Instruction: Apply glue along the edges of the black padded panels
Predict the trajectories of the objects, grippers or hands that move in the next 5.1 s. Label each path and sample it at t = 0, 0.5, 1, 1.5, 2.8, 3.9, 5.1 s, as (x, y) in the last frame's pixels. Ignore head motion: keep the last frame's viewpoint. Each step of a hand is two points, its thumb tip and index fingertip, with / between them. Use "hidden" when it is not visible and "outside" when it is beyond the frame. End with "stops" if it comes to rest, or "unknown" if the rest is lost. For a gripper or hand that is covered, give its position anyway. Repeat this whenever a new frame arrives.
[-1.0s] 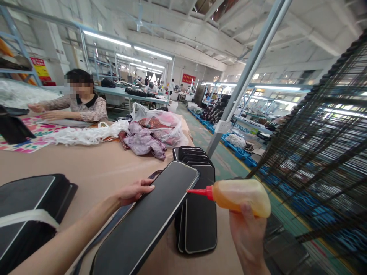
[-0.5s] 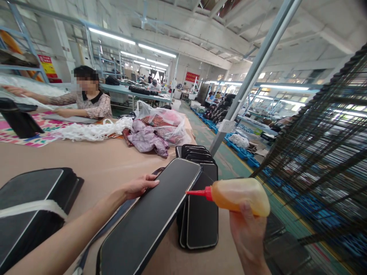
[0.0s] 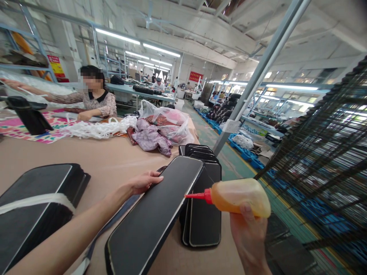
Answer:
glue squeeze bottle with red nozzle: (238, 197) (234, 200) (233, 203) (233, 208) (222, 218) (255, 194) (228, 189)
black padded panel: (157, 214) (158, 213) (158, 213) (161, 211) (158, 199) (158, 192) (177, 183)
left hand: (167, 180)/(170, 180) (167, 179)/(169, 181) (166, 178)/(166, 180) (167, 177)/(167, 179) (163, 173)/(160, 176) (160, 170)/(160, 168) (172, 165)/(171, 157)
right hand: (244, 201)/(246, 190) (240, 203)/(241, 192) (240, 207)/(241, 193) (238, 211)/(241, 194) (227, 225)/(230, 204) (274, 193)/(263, 185) (233, 195)/(237, 189)

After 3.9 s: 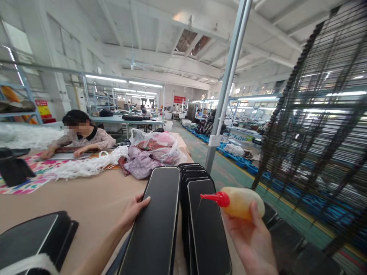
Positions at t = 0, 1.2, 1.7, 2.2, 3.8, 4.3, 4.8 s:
glue squeeze bottle with red nozzle: (239, 203) (218, 204) (217, 193) (205, 215) (221, 204) (220, 205) (215, 223)
black padded panel: (156, 223) (172, 209) (173, 204) (171, 204) hidden hidden hidden
left hand: (154, 198)/(155, 196) (165, 191)/(164, 182) stops
right hand: (251, 198)/(243, 193) (222, 209)/(227, 202) (221, 196)/(223, 189) (212, 207)/(217, 197) (231, 202)/(222, 201) (231, 201)/(222, 201) (227, 216)/(216, 215)

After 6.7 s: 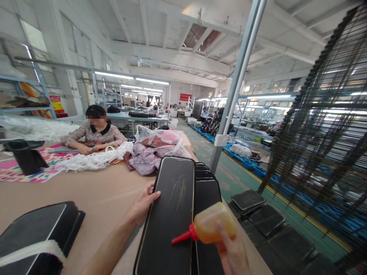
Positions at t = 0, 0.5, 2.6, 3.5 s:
glue squeeze bottle with red nozzle: (213, 224) (205, 228) (232, 206) hidden
black padded panel: (169, 215) (169, 212) hidden (182, 223)
right hand: (221, 217)/(220, 211) (214, 219)/(215, 212) (247, 203)/(233, 197) unknown

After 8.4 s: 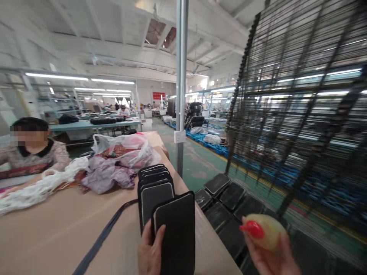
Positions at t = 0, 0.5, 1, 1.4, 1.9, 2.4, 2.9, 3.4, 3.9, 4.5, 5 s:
glue squeeze bottle with red nozzle: hidden (260, 221) (228, 249) outside outside (236, 271) (229, 267) (230, 269) (238, 251) (234, 243) (222, 238)
black padded panel: (175, 237) outside outside outside outside outside outside outside outside outside outside
left hand: (162, 223)/(156, 214) outside outside outside outside outside (141, 272)/(149, 270) (139, 258)/(148, 253) (135, 238)/(144, 232) (136, 226)/(140, 225) (133, 224)/(136, 225)

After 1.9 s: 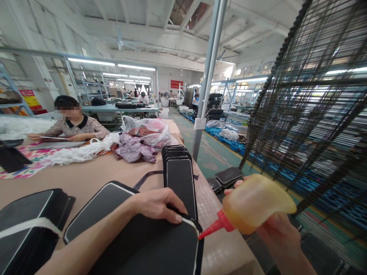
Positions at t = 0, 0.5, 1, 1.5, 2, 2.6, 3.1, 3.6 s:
glue squeeze bottle with red nozzle: (253, 203) (246, 199) (242, 197) (242, 200) (247, 198) (245, 191) (236, 187) (233, 191)
black padded panel: (138, 241) (144, 239) (148, 231) (151, 228) (154, 220) (161, 213) (163, 213) (161, 219)
left hand: (187, 226)/(190, 230) (180, 206)/(183, 210) (178, 195)/(181, 198) (175, 190)/(178, 191) (170, 181)/(173, 182) (168, 177)/(169, 178) (166, 175)/(166, 178) (166, 177)/(164, 180)
right hand: (273, 210)/(254, 177) (258, 202)/(247, 181) (253, 199)/(242, 179) (252, 201)/(241, 181) (252, 205)/(251, 189) (249, 193)/(255, 184) (240, 187)/(244, 179) (239, 192)/(241, 184)

